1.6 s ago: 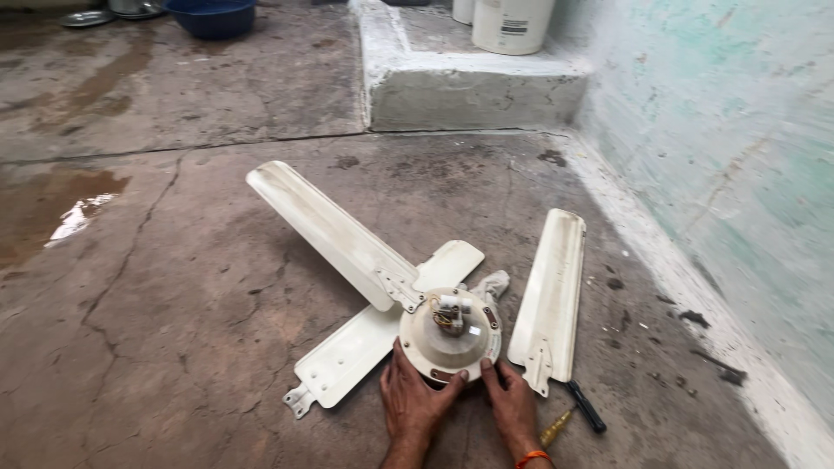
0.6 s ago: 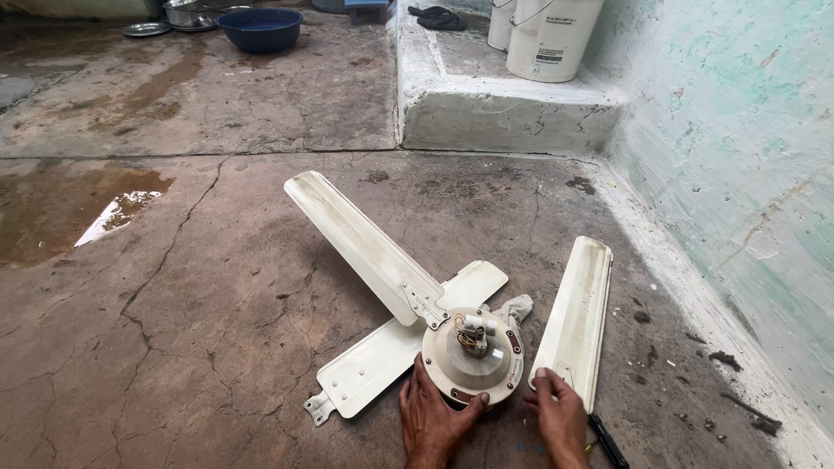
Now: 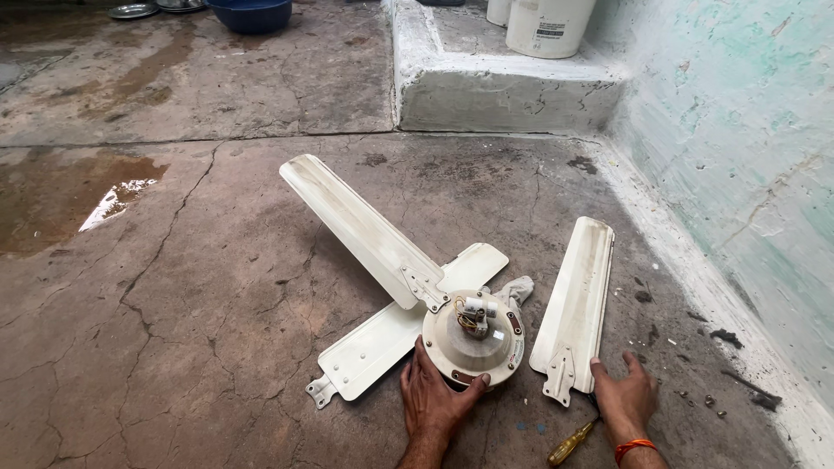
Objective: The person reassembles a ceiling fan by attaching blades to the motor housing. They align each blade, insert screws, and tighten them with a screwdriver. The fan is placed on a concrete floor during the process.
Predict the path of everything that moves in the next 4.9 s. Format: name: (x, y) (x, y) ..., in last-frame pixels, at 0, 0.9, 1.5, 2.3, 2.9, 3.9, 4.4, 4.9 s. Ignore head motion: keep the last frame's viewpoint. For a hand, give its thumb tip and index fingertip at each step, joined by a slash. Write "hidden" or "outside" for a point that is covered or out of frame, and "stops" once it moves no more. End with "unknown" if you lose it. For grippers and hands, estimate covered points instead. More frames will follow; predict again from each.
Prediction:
white fan blade: (577, 305) (587, 300) (605, 329) (647, 276) (661, 264) (609, 322) (631, 319) (632, 295)
right hand: (594, 365)/(626, 358) (605, 350)/(598, 352) (626, 383)/(611, 380) (598, 385)/(604, 358) (596, 385)/(608, 358) (589, 393)/(592, 376) (620, 351)/(607, 341) (594, 311)/(591, 305)

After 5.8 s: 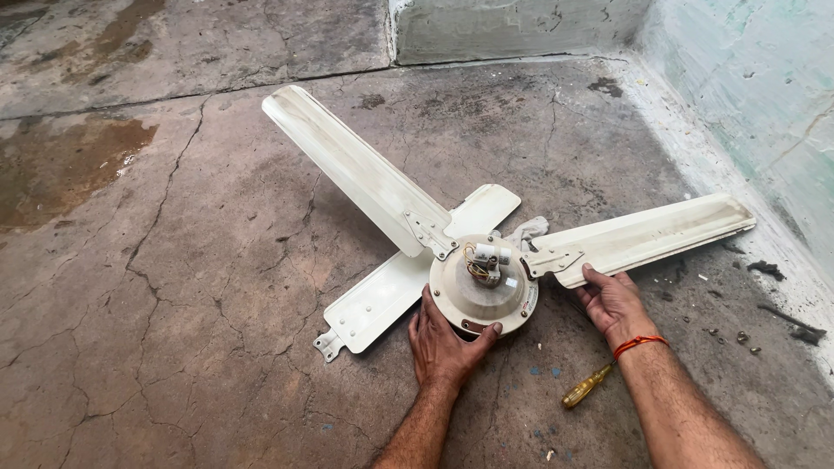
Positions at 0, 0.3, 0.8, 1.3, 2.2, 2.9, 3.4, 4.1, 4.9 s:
right hand: (588, 267)/(595, 262) (589, 267)/(595, 261) (587, 269)/(595, 262) (584, 269)/(591, 263) (584, 271)/(592, 263) (583, 270)/(590, 265) (582, 272)/(590, 263) (585, 269)/(592, 265) (574, 302)/(582, 299)

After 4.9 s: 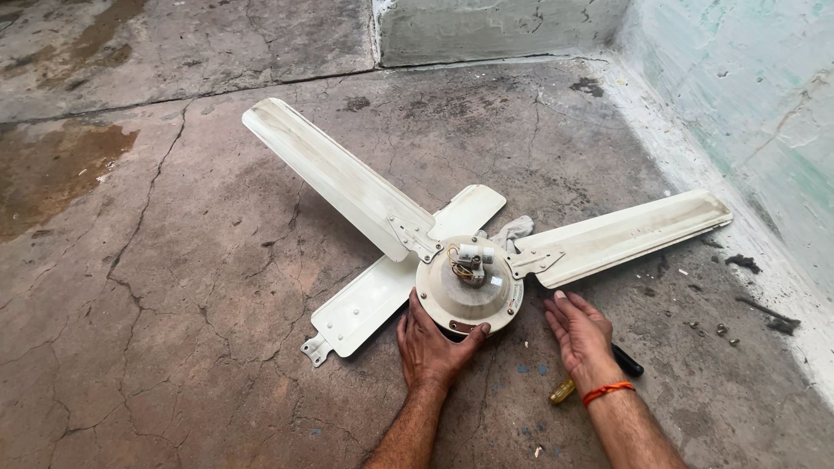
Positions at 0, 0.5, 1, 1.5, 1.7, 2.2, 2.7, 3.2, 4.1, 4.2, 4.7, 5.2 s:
small metal screw: (721, 330) (721, 330) (721, 330) (721, 330) (725, 331) (696, 316) (538, 334) stops
small metal screw: hidden hidden hidden hidden (728, 336) (666, 335) (605, 335) (545, 334) (547, 339) (547, 339) (548, 341) (556, 349)
right hand: (558, 299)/(567, 295) (632, 321)/(633, 313) (639, 335)/(640, 326) (728, 345)/(739, 322) (725, 342)/(724, 327) (692, 318)/(689, 307) (538, 344)/(534, 326) (539, 343)/(543, 322) (563, 336)/(556, 319) (556, 344)/(555, 328) (551, 348)/(551, 343) (566, 337)/(561, 335)

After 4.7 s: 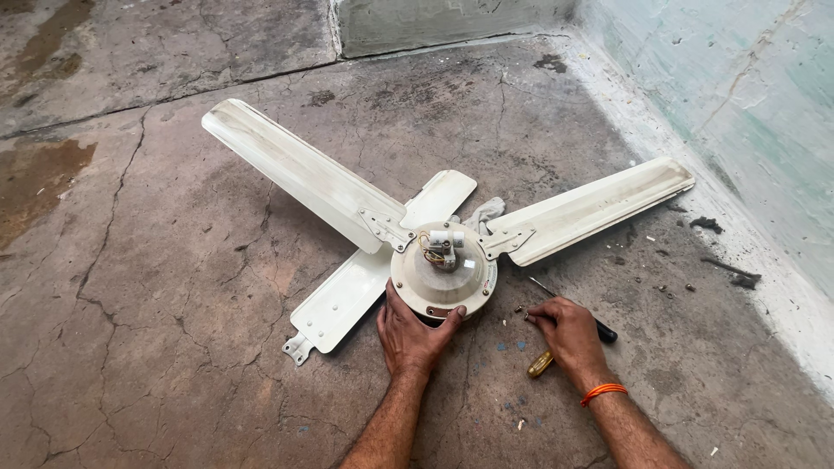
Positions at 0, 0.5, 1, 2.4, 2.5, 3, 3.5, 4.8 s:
small metal screw: (519, 310) (519, 310) (519, 310) (518, 315) (517, 315) (530, 306) (527, 298) (482, 230)
right hand: (531, 322)/(531, 316) (544, 309)/(540, 308) (567, 285)/(566, 277) (524, 320)/(523, 306) (519, 326)/(521, 310) (533, 311)/(530, 303) (528, 299)/(525, 307) (488, 236)/(482, 229)

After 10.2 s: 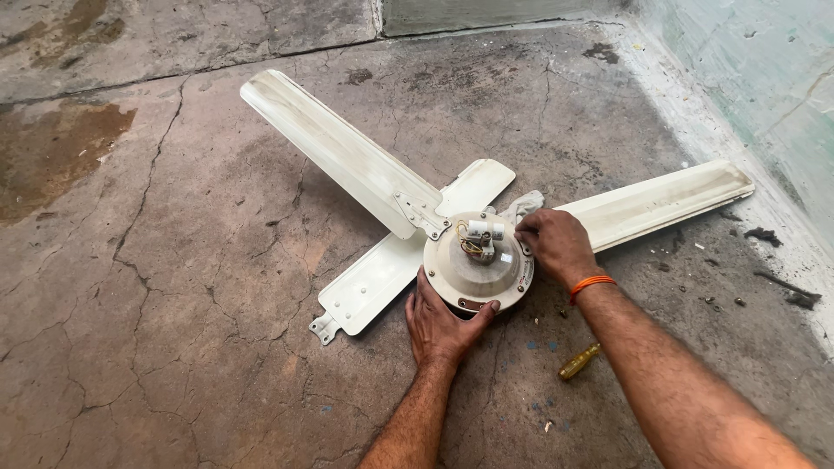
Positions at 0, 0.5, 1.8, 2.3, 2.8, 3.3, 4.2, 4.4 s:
fan motor housing with attached blade: (478, 262) (476, 263) (476, 262) (476, 263) (478, 264) (461, 260) (478, 262) (477, 262)
left hand: (497, 307)/(419, 264) (494, 308)/(418, 265) (496, 306)/(417, 266) (496, 308)/(418, 265) (498, 308)/(419, 266) (482, 307)/(400, 269) (497, 310)/(418, 266) (499, 309)/(419, 265)
right hand: (517, 237)/(520, 233) (510, 233)/(521, 230) (510, 237)/(522, 234) (514, 236)/(520, 237) (521, 231)/(520, 226) (499, 230)/(506, 233) (513, 235)/(525, 238) (512, 233)/(526, 237)

